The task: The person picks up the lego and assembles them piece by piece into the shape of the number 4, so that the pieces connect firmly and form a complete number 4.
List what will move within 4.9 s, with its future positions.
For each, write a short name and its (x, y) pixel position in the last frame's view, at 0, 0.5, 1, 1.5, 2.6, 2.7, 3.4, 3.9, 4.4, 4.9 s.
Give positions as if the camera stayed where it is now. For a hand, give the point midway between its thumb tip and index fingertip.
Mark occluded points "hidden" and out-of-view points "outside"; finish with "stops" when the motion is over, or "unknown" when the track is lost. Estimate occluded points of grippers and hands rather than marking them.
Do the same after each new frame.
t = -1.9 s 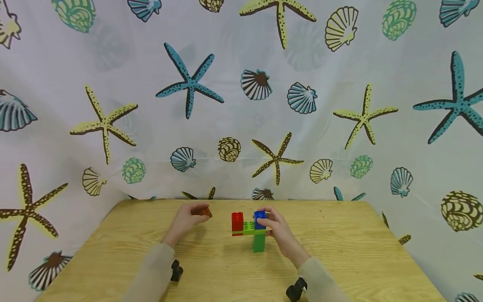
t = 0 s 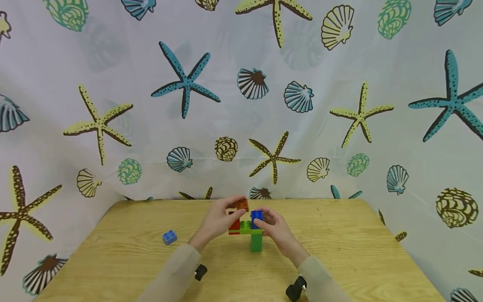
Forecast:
brown lego brick: (242, 205) (254, 208) stops
left hand: (234, 198) (242, 202) (245, 204) (245, 205) (245, 205) (245, 205) (242, 205) (225, 199) (209, 197) (191, 206)

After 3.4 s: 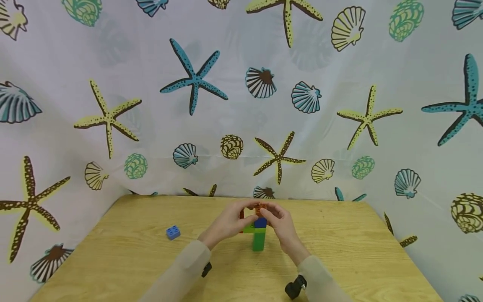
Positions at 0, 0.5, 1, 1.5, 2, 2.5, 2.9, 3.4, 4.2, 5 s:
light blue lego brick: (173, 232) (173, 232) (173, 232) (173, 232) (173, 232) (176, 230) (174, 229) (177, 227) (185, 219) (210, 209)
left hand: (247, 204) (230, 197) (213, 194) (195, 203) (180, 211) (175, 220) (171, 222) (172, 219) (181, 210) (201, 202)

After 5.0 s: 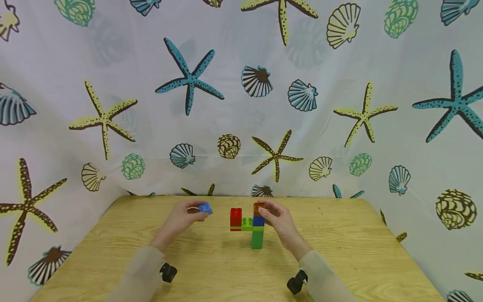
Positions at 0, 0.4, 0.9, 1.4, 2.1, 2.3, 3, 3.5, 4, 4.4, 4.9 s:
light blue lego brick: (205, 209) (214, 206) (223, 206) (230, 204) (235, 207) stops
left hand: (199, 202) (207, 200) (216, 198) (221, 197) (225, 201) (226, 201) (228, 202) (228, 200) stops

